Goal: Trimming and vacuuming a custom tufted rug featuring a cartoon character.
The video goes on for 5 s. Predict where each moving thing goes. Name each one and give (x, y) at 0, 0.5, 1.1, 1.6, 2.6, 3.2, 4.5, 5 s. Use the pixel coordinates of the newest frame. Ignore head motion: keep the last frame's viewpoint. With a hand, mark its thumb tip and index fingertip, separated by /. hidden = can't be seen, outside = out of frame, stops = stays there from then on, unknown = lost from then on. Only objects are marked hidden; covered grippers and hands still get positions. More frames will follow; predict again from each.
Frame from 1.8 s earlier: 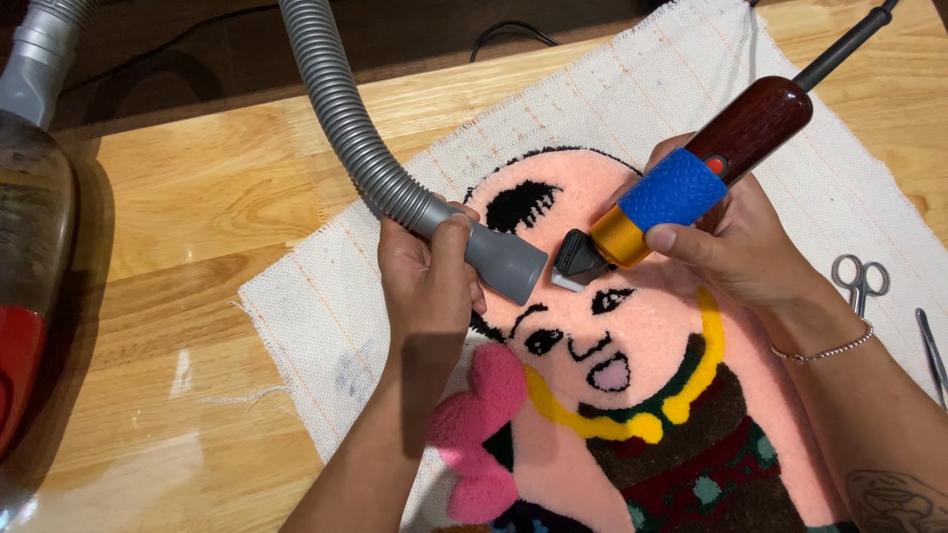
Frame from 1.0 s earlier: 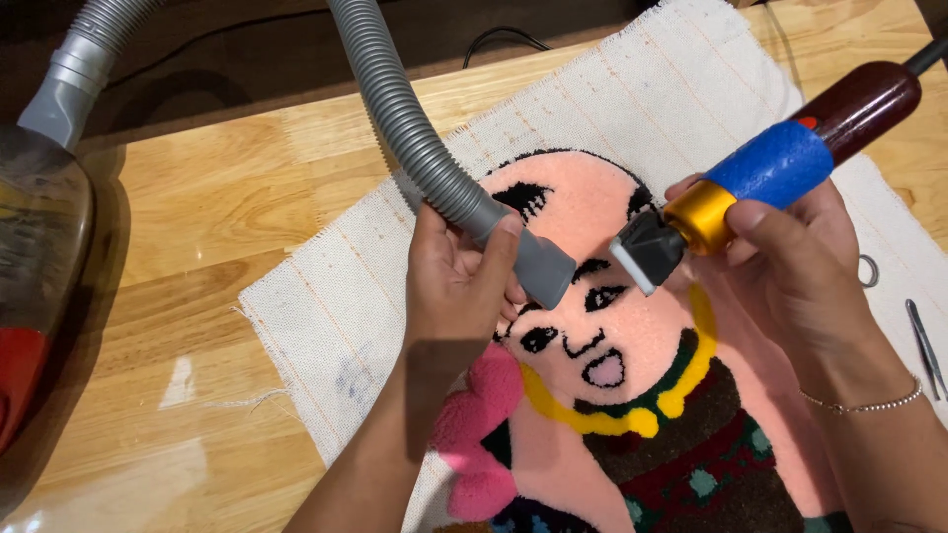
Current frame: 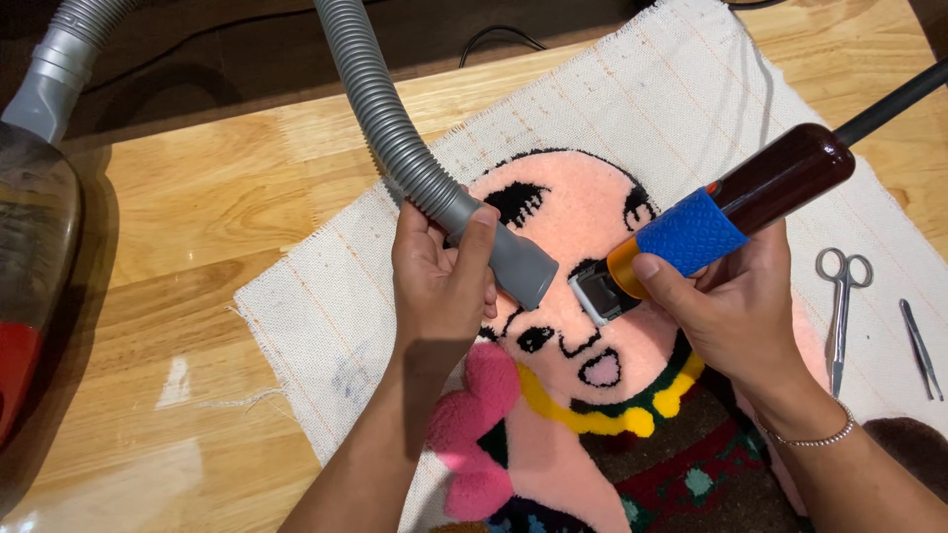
corded electric trimmer with blue grip: (711, 219) (709, 218) (775, 183) (754, 184) (713, 207) (715, 209) (786, 189) (780, 191)
gray ribbed vacuum hose with nozzle: (385, 126) (385, 125) (422, 97) (528, 49) (476, 19) (476, 19) outside outside
red vacuum cleaner with clear dust bin: (30, 289) (30, 289) (30, 289) (30, 289) (56, 319) (167, 406) (138, 409) (138, 409)
left hand: (490, 210)/(471, 198) (489, 210)/(471, 200) (531, 211)/(507, 167) (593, 215)/(587, 167) outside/(20, 286) (95, 387)/(30, 385) (599, 239)/(580, 210) (595, 245)/(578, 216)
right hand: (644, 258)/(700, 200) (645, 254)/(694, 196) (740, 194)/(753, 191) (742, 189)/(696, 203) (710, 201)/(671, 195) (712, 197)/(669, 191) (807, 163)/(753, 175) (797, 165)/(747, 176)

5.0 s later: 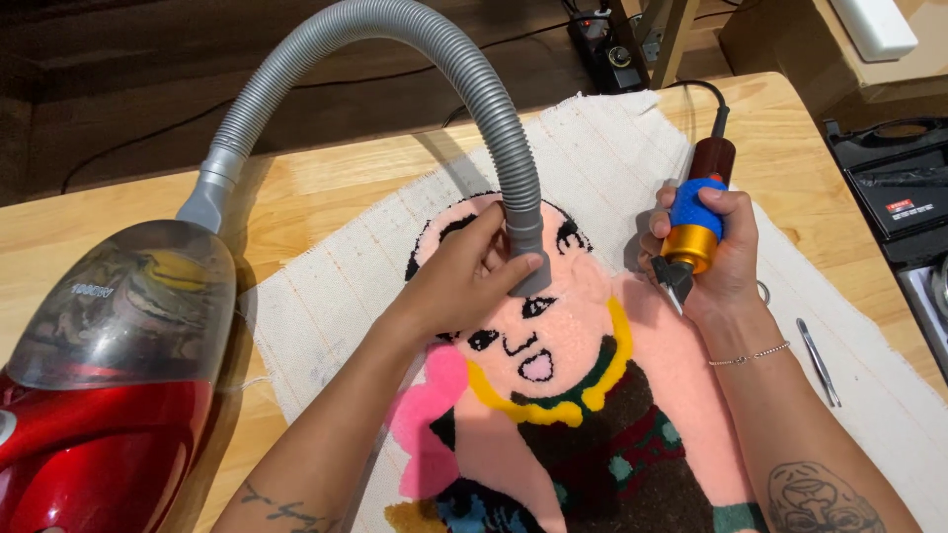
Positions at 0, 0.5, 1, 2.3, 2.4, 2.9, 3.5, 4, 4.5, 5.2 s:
corded electric trimmer with blue grip: (698, 215) (699, 213) (698, 213) (725, 244) (719, 245) (715, 244) (707, 248) (710, 248) (717, 246) (691, 250)
gray ribbed vacuum hose with nozzle: (437, 37) (471, 35) (445, 39) (410, 56) (414, 56) (421, 61) (422, 75) (443, 72) (456, 73) (404, 73)
left hand: (536, 258)/(525, 234) (559, 243)/(547, 222) (557, 232)/(543, 206) (517, 201)/(499, 177) (525, 217)/(509, 188) (519, 245)/(507, 213) (524, 245)/(509, 211) (533, 249)/(519, 219) (540, 259)/(525, 228) (514, 233)/(500, 208)
right hand: (709, 192)/(672, 202) (711, 193)/(672, 202) (713, 189)/(673, 199) (671, 256)/(697, 246) (667, 255)/(693, 244) (664, 252)/(688, 244) (655, 255)/(682, 247) (662, 252)/(686, 249) (671, 246)/(689, 245) (646, 255)/(676, 250)

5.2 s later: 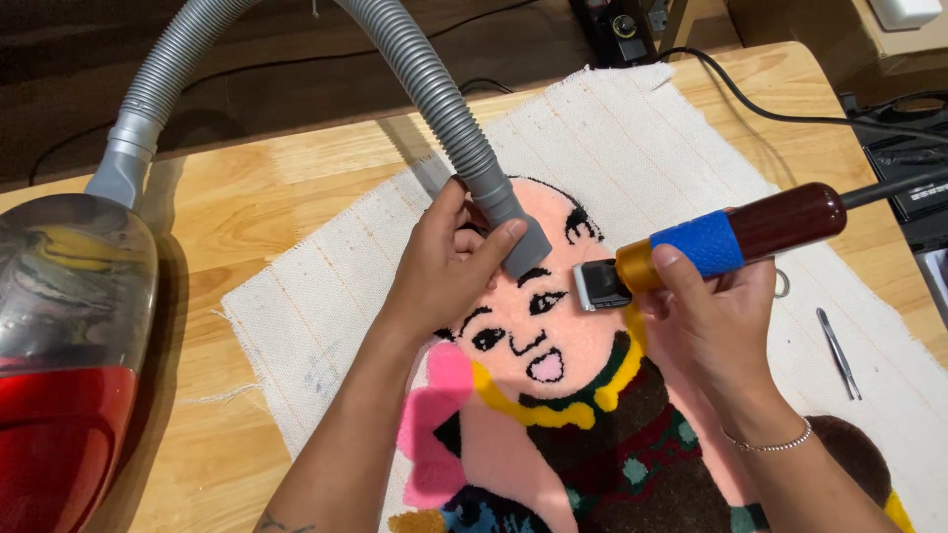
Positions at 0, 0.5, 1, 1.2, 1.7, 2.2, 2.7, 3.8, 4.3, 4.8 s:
corded electric trimmer with blue grip: (711, 244) (686, 236) (677, 237) (674, 236) (665, 228) (657, 225) (660, 221) (684, 228) (668, 237) (664, 239)
gray ribbed vacuum hose with nozzle: (403, 52) (435, 62) (445, 65) stops
right hand: (663, 249)/(694, 243) (632, 243)/(675, 230) (621, 244)/(662, 228) (620, 243)/(661, 228) (615, 229)/(662, 208) (605, 226)/(651, 208) (608, 223)/(650, 204) (643, 234)/(679, 211) (619, 247)/(657, 223) (618, 249)/(653, 219)

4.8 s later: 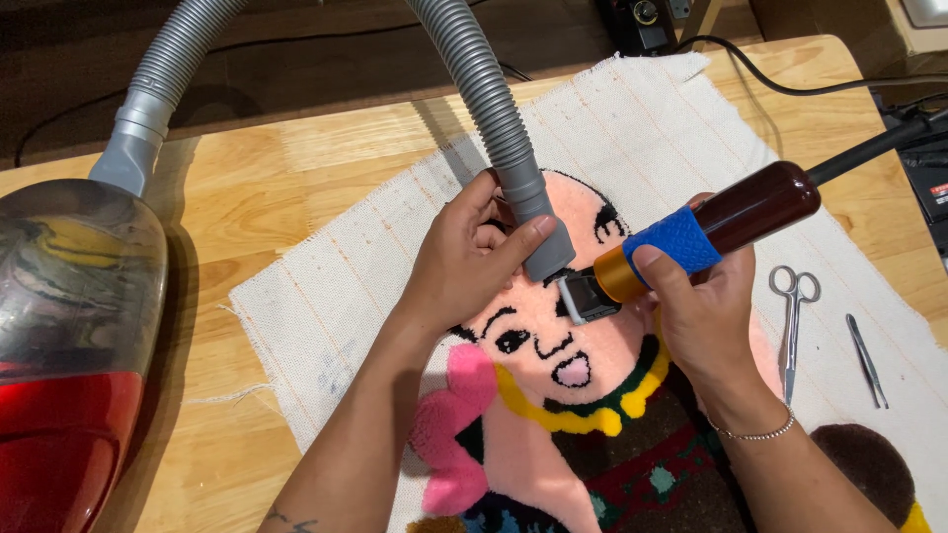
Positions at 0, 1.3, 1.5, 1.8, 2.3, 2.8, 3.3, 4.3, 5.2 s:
corded electric trimmer with blue grip: (689, 240) (673, 248) (696, 245) (681, 260) (686, 262) (676, 267) (684, 262) (676, 268) (676, 269)
right hand: (641, 248)/(677, 219) (627, 260)/(660, 232) (646, 256)/(682, 231) (632, 270)/(669, 246) (637, 270)/(672, 246) (628, 273)/(666, 247) (638, 269)/(673, 244) (631, 271)/(667, 248) (643, 274)/(673, 244)

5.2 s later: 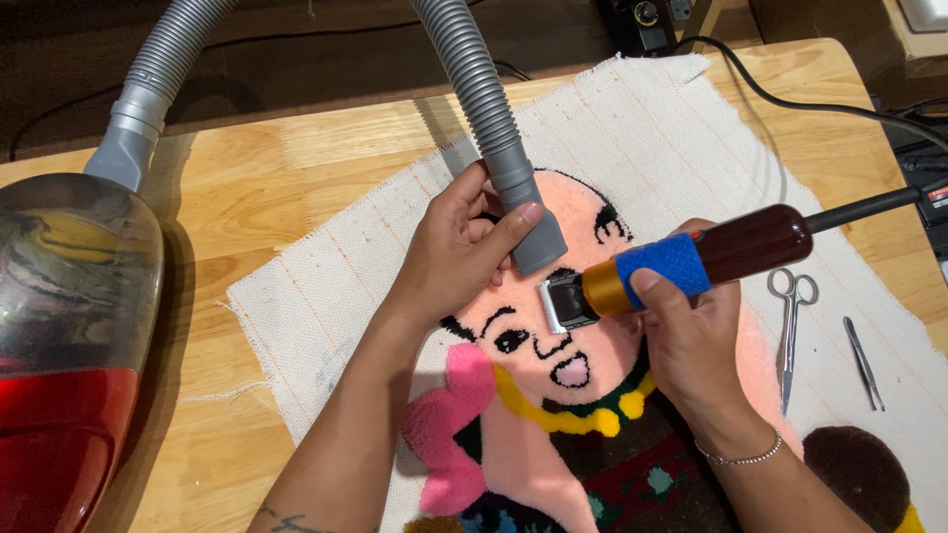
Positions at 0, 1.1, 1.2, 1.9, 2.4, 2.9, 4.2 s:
corded electric trimmer with blue grip: (675, 269) (742, 247) (742, 246) (746, 261) (767, 311) (696, 342) outside
gray ribbed vacuum hose with nozzle: (467, 59) (478, 64) (468, 65) (436, 74) (453, 89) (417, 93) (282, 162)
left hand: (538, 211)/(527, 181) (561, 248)/(541, 213) (552, 245)/(534, 211) (513, 265)/(505, 219) (530, 305)/(519, 253) (496, 256)/(482, 223) (685, 272)/(687, 173)
right hand: (643, 274)/(673, 245) (740, 239)/(733, 220) (742, 238)/(733, 221) (715, 256)/(729, 259) (734, 311)/(758, 274) (635, 343)/(697, 311) outside

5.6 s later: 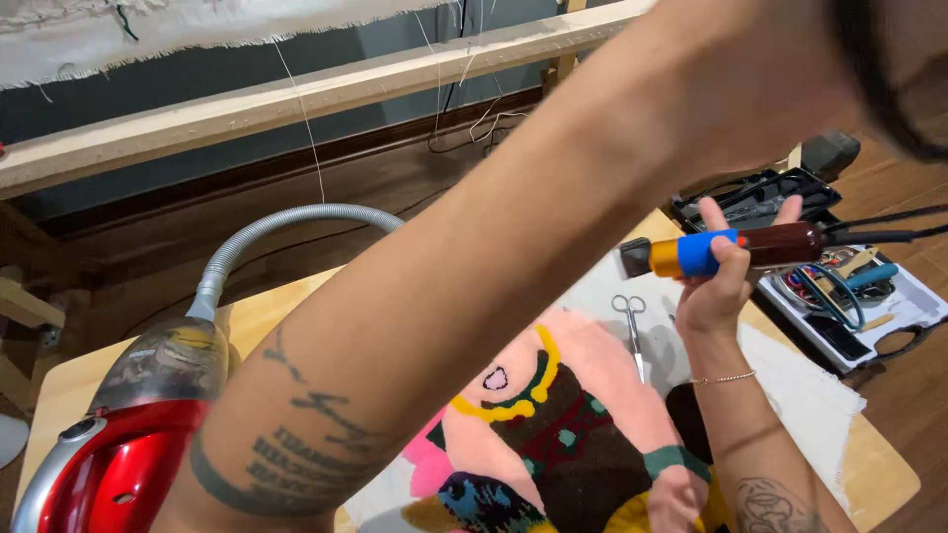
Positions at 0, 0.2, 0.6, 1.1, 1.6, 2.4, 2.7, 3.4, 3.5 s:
corded electric trimmer with blue grip: (721, 252) (744, 258) (820, 173) (624, 274) (637, 252) (702, 335) (760, 314) (582, 250) (575, 246)
gray ribbed vacuum hose with nozzle: (304, 213) (304, 213) (304, 213) (304, 213) (304, 213) (352, 139) (349, 118) (322, 122) (318, 116)
left hand: (826, 54)/(832, 44) (516, 46)/outside (13, 189)/(32, 136) (269, 269)/(248, 249) (362, 59)/(347, 22) (478, 192)/(446, 201) (464, 197)/(459, 205) (430, 272)/(426, 259) (431, 274)/(428, 256)
right hand: (726, 243)/(792, 201) (739, 253)/(835, 190) (761, 184)/(848, 64) (603, 269)/(601, 229) (620, 244)/(621, 196) (683, 309)/(651, 294) (780, 299)/(726, 271) (544, 259)/(553, 250) (543, 251)/(551, 252)

